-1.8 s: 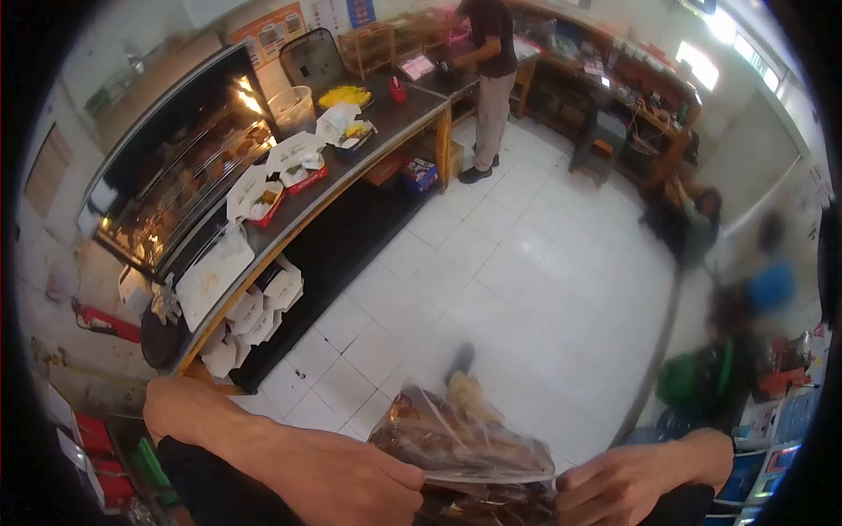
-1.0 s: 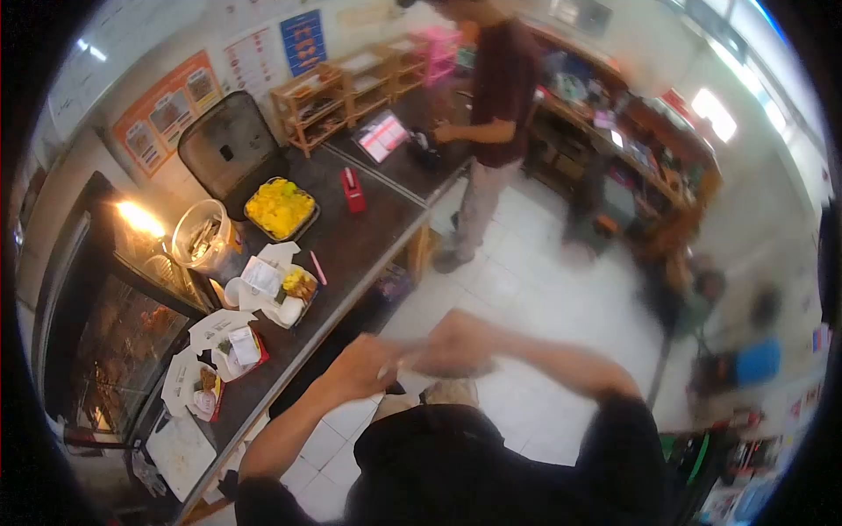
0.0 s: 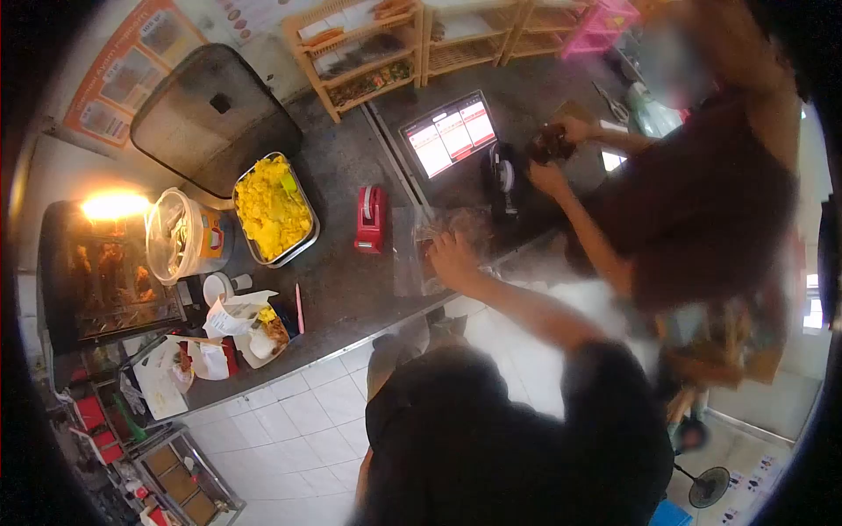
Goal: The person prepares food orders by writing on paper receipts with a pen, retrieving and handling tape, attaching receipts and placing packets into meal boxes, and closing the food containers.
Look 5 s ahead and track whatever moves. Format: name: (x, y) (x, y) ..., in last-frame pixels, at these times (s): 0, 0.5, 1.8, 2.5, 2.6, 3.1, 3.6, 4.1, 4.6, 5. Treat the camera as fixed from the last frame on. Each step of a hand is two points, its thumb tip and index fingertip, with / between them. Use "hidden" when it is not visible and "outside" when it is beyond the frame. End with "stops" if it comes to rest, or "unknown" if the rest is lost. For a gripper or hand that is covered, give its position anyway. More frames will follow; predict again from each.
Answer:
clear plastic bag of sauce packets: (445, 245) (427, 255) (407, 278) stops
small brown sauce packet: hidden hidden (424, 240) (336, 312) (320, 331) (245, 338) hidden hidden hidden hidden
small meat skewer: hidden hidden (240, 363) (244, 339) hidden hidden hidden hidden hidden hidden
left hand: (376, 445)/(377, 446) (348, 422)/(349, 418) (245, 366)/(246, 367) (238, 347)/(244, 341) (235, 346)/(240, 339) (282, 432)/(290, 424) (353, 463)/(362, 458) (331, 479)/(340, 473) (337, 485)/(350, 479) (302, 502)/(299, 486)
right hand: (434, 260)/(434, 248) (435, 258)/(440, 257) (433, 242)/(439, 238) (325, 314)/(330, 313) (302, 336)/(309, 335) (235, 350)/(236, 348) (364, 377)/(362, 368) (307, 433)/(314, 425) (313, 450)/(319, 442) (316, 447)/(323, 439)

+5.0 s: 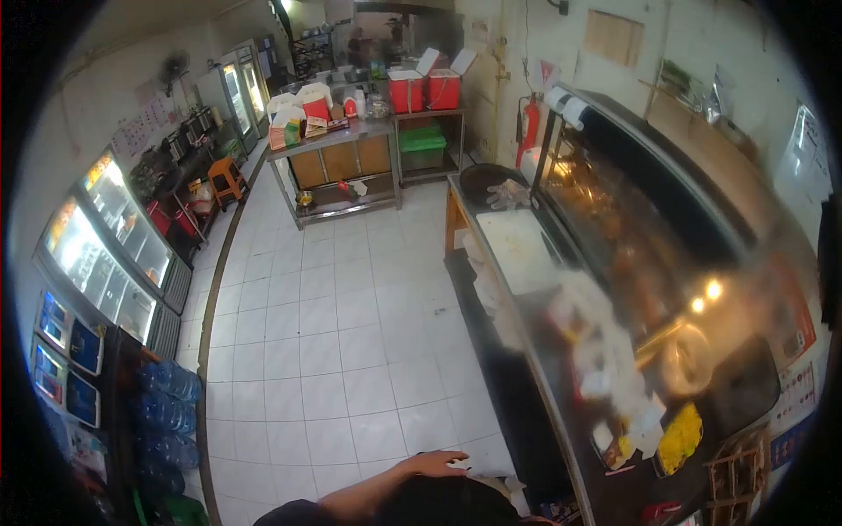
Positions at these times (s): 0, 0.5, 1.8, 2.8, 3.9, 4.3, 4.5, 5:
pink pen: (618, 471) (618, 471) (618, 471) (648, 499) (671, 505) (664, 510) (661, 512) (653, 517)
long paper receipt: (645, 429) (645, 429) (645, 429) (693, 455) (685, 498) (635, 501) (627, 509) (621, 514)
left hand: (465, 472)/(465, 458) (474, 493)/(482, 490) (555, 475)/(549, 469) (693, 456)/(700, 446) (696, 488)/(707, 479) (614, 512)/(630, 504) (614, 515)/(634, 508) (606, 518)/(634, 512)
right hand: (520, 491)/(520, 494) (517, 495)/(517, 497) (629, 485)/(633, 475) (663, 498)/(672, 496) (673, 512)/(677, 505) (619, 517)/(626, 514) (629, 524)/outside (665, 505)/(664, 520)

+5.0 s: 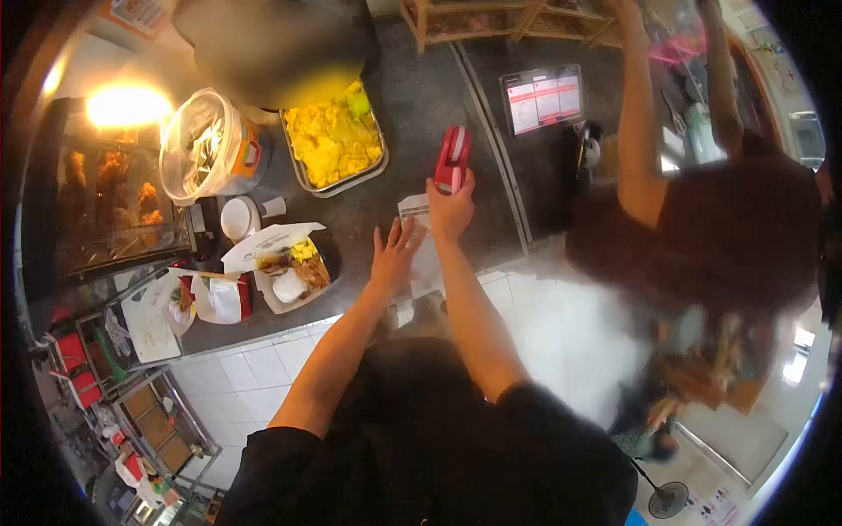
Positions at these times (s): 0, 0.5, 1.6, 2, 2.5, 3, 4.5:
pink pen: (457, 179) (459, 187) (448, 245) (444, 255) (446, 260) (446, 265) (480, 207)
left hand: (417, 275)/(423, 228) (427, 274)/(429, 226) (421, 262)/(415, 221) (421, 263)/(415, 221) (422, 262)/(416, 221) (421, 264)/(416, 222) (268, 279)/(267, 267)
right hand: (430, 180)/(467, 172) (433, 193)/(467, 173) (435, 238)/(439, 238) (434, 246)/(437, 247) (432, 253)/(433, 253) (437, 255)/(438, 254) (443, 276)/(442, 259)

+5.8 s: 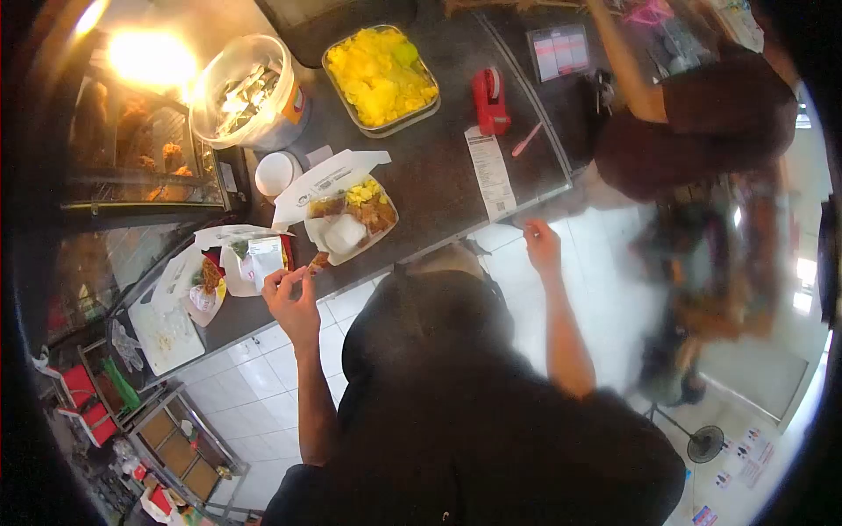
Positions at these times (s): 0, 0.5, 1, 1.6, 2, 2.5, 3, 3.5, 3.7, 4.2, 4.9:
small meat skewer: (317, 263) (307, 268) (295, 303) (294, 297) (300, 300) (287, 259) (318, 214) (326, 223) (326, 223) (326, 223) hidden
left hand: (307, 275)/(303, 272) (297, 282)/(293, 279) (289, 317)/(285, 314) (288, 316)/(283, 313) (290, 316)/(285, 314) (273, 279)/(268, 276) (305, 223)/(302, 222) (334, 287)/(328, 277) (323, 272)/(318, 263) (339, 284)/(326, 271) (415, 338)/(414, 332)
right hand: (528, 228)/(529, 221) (461, 215)/(458, 209) (331, 207)/(335, 204) (327, 209)/(328, 204) (322, 214)/(321, 211) (320, 217)/(319, 215) (326, 187)/(325, 183) (343, 206)/(343, 193) (412, 233)/(412, 224) (506, 328)/(500, 318) (542, 310)/(539, 306)

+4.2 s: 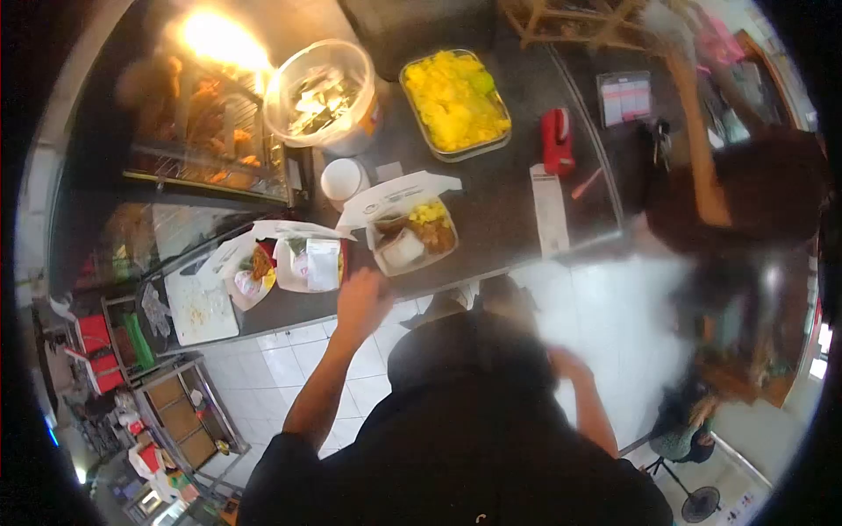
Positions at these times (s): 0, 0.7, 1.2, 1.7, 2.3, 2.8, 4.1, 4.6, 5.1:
small brown sauce packet: (389, 225) (389, 225) (389, 225) (389, 225) (389, 225) (389, 225) (389, 225) (427, 231) (445, 219)
orange-lidded meal box with rice, egg and chicken: (412, 235) (412, 235) (412, 235) (412, 235) (412, 235) (412, 235) (424, 228) (454, 216) (467, 231)
left hand: (394, 297)/(383, 283) (453, 358)/(453, 352) (522, 327)/(520, 321) (518, 329)/(517, 322) (517, 336)/(505, 340) (541, 252)/(538, 247) (406, 255)/(400, 253) (441, 260)/(428, 257) (424, 231)/(425, 233)
right hand: (541, 363)/(537, 352) (576, 350)/(573, 345) (609, 366)/(607, 353) (618, 329)/(618, 331) (615, 238)/(612, 229) (592, 193)/(590, 183) (594, 207)/(596, 211) (500, 178)/(498, 169) (509, 223)/(515, 230)

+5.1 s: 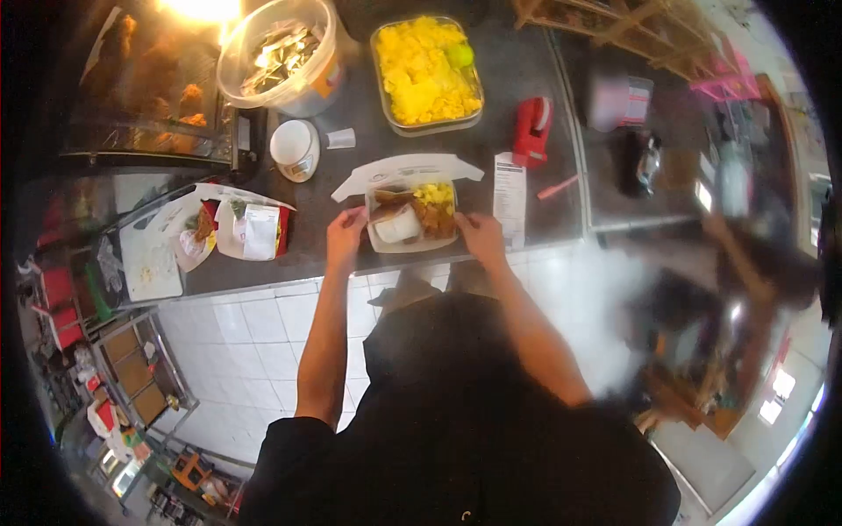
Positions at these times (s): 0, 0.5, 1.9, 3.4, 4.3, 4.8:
small brown sauce packet: (391, 199) (392, 200) (424, 231) hidden hidden hidden
left hand: (365, 210)/(367, 211) (352, 247)/(356, 252) (422, 288)/(403, 264) (376, 229)/(368, 223) (407, 246)/(404, 197) (397, 238)/(406, 193)
right hand: (459, 213)/(466, 221) (547, 203)/(547, 194) (457, 283)/(450, 270) (457, 225)/(472, 217) (431, 250)/(422, 204) (439, 225)/(450, 219)

